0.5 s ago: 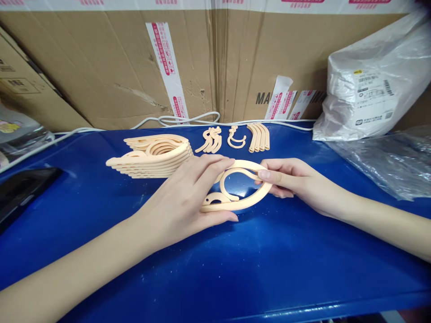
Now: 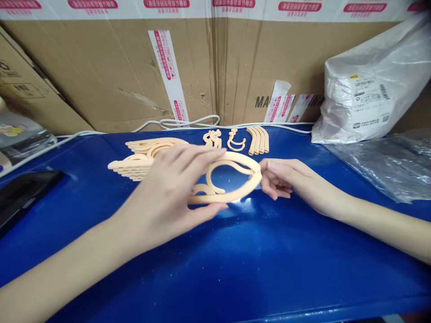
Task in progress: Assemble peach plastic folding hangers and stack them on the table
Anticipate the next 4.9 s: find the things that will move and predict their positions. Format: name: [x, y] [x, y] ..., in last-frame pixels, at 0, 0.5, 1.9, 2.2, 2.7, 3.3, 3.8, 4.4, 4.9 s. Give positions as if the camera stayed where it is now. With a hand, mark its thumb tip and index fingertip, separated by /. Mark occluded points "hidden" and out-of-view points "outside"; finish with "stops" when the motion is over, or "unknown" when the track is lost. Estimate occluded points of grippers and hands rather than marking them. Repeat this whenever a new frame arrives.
peach folded plastic hanger: [220, 178] [151, 143] [157, 146] stops
pair of curved peach hanger arms: [264, 138] [264, 138] [264, 138] [264, 138] [264, 138] [264, 138] [264, 138] [267, 133] [278, 133]
left hand: [222, 197]/[225, 155] [151, 152]/[155, 121] [158, 159]/[163, 128] [157, 161]/[163, 125] [145, 163]/[152, 126] [167, 162]/[160, 105] [228, 208]/[237, 179] [223, 205]/[229, 180] [222, 205]/[228, 180]
right hand: [260, 164]/[259, 187] [258, 174]/[258, 183] [259, 179]/[260, 189] [258, 181]/[258, 190] [257, 181]/[258, 190] [256, 181]/[258, 189] [268, 158]/[265, 162] [272, 147]/[274, 147] [288, 139]/[293, 134]

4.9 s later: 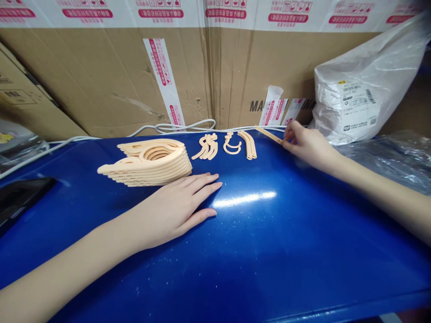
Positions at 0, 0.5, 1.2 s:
pair of curved peach hanger arms: [272, 136] [237, 172] [238, 221]
left hand: [217, 211]/[223, 185] [220, 208]/[221, 169] [215, 234]/[209, 225]
right hand: [281, 143]/[285, 139] [264, 182]/[261, 175] [273, 233]/[262, 226]

